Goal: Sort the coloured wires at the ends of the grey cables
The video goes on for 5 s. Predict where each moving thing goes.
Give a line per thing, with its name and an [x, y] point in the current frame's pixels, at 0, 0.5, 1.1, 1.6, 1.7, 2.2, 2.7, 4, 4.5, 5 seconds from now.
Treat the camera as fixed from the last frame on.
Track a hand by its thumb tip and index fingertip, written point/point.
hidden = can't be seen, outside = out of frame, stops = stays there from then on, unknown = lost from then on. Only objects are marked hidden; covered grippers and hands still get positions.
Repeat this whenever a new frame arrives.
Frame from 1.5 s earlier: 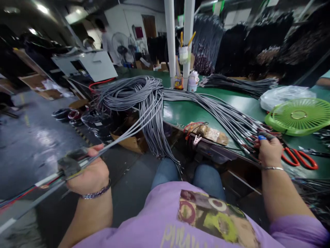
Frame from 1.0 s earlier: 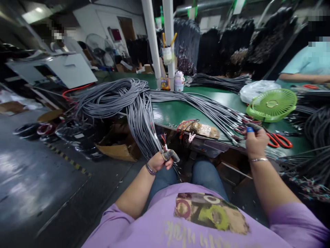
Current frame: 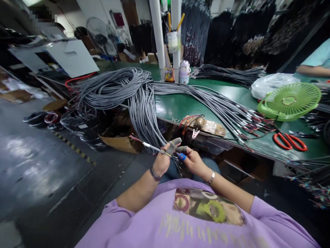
bunch of grey cables with coloured wire ends: [161, 151] [161, 158] [164, 156] [193, 159] [195, 158] [198, 159] [190, 165] [189, 165] [184, 163] [200, 170]
left hand: [173, 144]/[179, 140] [174, 153]/[177, 142] [163, 153]/[165, 151] [167, 158]/[166, 149] [154, 150]/[150, 144] [154, 144]/[153, 146] [169, 157]/[169, 163] [178, 147]/[183, 155] [181, 153]/[185, 159] [185, 168]/[191, 152]
right hand: [180, 155]/[177, 153] [176, 158]/[175, 157] [175, 167]/[172, 156] [195, 156]/[187, 156] [200, 154]/[192, 153] [200, 155]/[193, 154] [197, 156]/[187, 159] [192, 164]/[190, 155] [185, 163]/[178, 159] [198, 173]/[184, 166]

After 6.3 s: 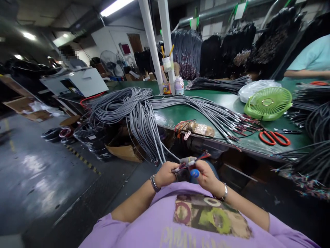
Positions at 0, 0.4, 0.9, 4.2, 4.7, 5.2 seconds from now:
bunch of grey cables with coloured wire ends: [185, 166] [171, 156] [162, 157] [118, 150] [172, 149] [171, 148]
left hand: [185, 173]/[182, 178] [178, 164]/[177, 175] [164, 153]/[172, 154] [119, 144]/[132, 146] [177, 157]/[176, 154] [174, 151]/[175, 152]
right hand: [194, 173]/[183, 168] [174, 150]/[172, 147] [179, 150]/[178, 157] [160, 156]/[161, 160] [155, 151]/[153, 148] [153, 164]/[154, 161]

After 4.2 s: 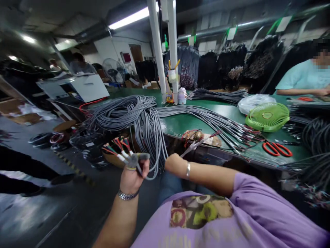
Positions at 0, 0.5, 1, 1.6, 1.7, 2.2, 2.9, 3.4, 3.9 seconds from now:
bunch of grey cables with coloured wire ends: [131, 161] [183, 160] [181, 159] [151, 164] [156, 163] [166, 161] [171, 162] [179, 164] [171, 163]
left hand: [137, 156]/[148, 157] [189, 168]/[187, 165] [185, 162]/[185, 162] [159, 163]/[162, 165] [163, 163]/[164, 164] [172, 160]/[174, 161] [177, 161]/[178, 162] [187, 164]/[186, 168] [177, 160]/[178, 165]
right hand: [171, 167]/[171, 171] [163, 160]/[160, 157] [162, 175]/[162, 172] [202, 181]/[198, 179] [205, 182]/[202, 181] [205, 186]/[204, 186] [206, 189]/[205, 189] [193, 178]/[190, 172] [192, 164]/[189, 166]

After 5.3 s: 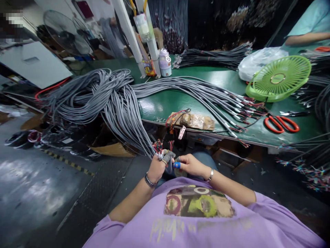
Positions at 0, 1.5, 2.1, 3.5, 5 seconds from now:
bunch of grey cables with coloured wire ends: [163, 156] [165, 153] [167, 154] [168, 143] [170, 146]
left hand: [173, 153]/[175, 156] [176, 151]/[175, 156] [178, 153]/[178, 159] [178, 144]/[177, 147] [182, 144]/[180, 149]
right hand: [173, 165]/[178, 169] [174, 148]/[175, 149] [174, 147]/[177, 151] [184, 125]/[178, 133] [183, 126]/[178, 131]

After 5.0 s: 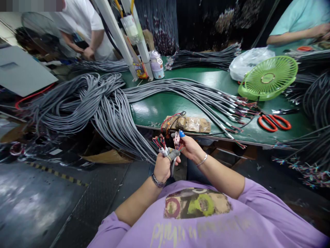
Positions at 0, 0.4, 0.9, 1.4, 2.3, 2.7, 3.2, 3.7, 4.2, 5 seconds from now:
bunch of grey cables with coloured wire ends: [167, 152] [165, 156] [166, 153] [164, 156] [163, 158] [166, 161] [164, 160] [163, 159] stops
left hand: [179, 150]/[178, 155] [177, 154]/[176, 159] [177, 150]/[177, 155] [176, 153]/[176, 158] [175, 156]/[175, 159] [178, 160]/[177, 165] [175, 159]/[175, 163] stops
right hand: [179, 130]/[174, 136] [180, 130]/[175, 137] [179, 130]/[175, 135] [184, 129]/[175, 139] [174, 153]/[177, 156] [180, 141]/[182, 144] [171, 155]/[174, 158] [173, 153]/[177, 156] [179, 143]/[179, 146] [172, 157]/[176, 158]

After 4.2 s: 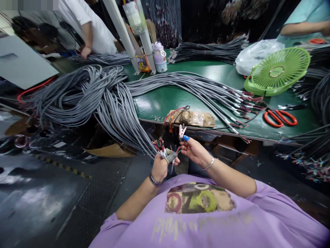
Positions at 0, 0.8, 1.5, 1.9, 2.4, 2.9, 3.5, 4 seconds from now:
bunch of grey cables with coloured wire ends: [165, 154] [165, 153] [165, 154] [165, 155] [166, 152] [169, 145] stops
left hand: [177, 152]/[176, 156] [177, 153]/[177, 156] [177, 154]/[176, 156] [176, 153]/[176, 157] [178, 150]/[178, 154] [181, 143]/[181, 146] [182, 143]/[181, 146] [182, 145]/[181, 149]
right hand: [182, 137]/[182, 140] [176, 150]/[179, 152] [174, 151]/[176, 153] [175, 148]/[177, 151] [179, 143]/[182, 147] [184, 125]/[179, 133] [185, 120]/[179, 129] [187, 125]/[178, 135]

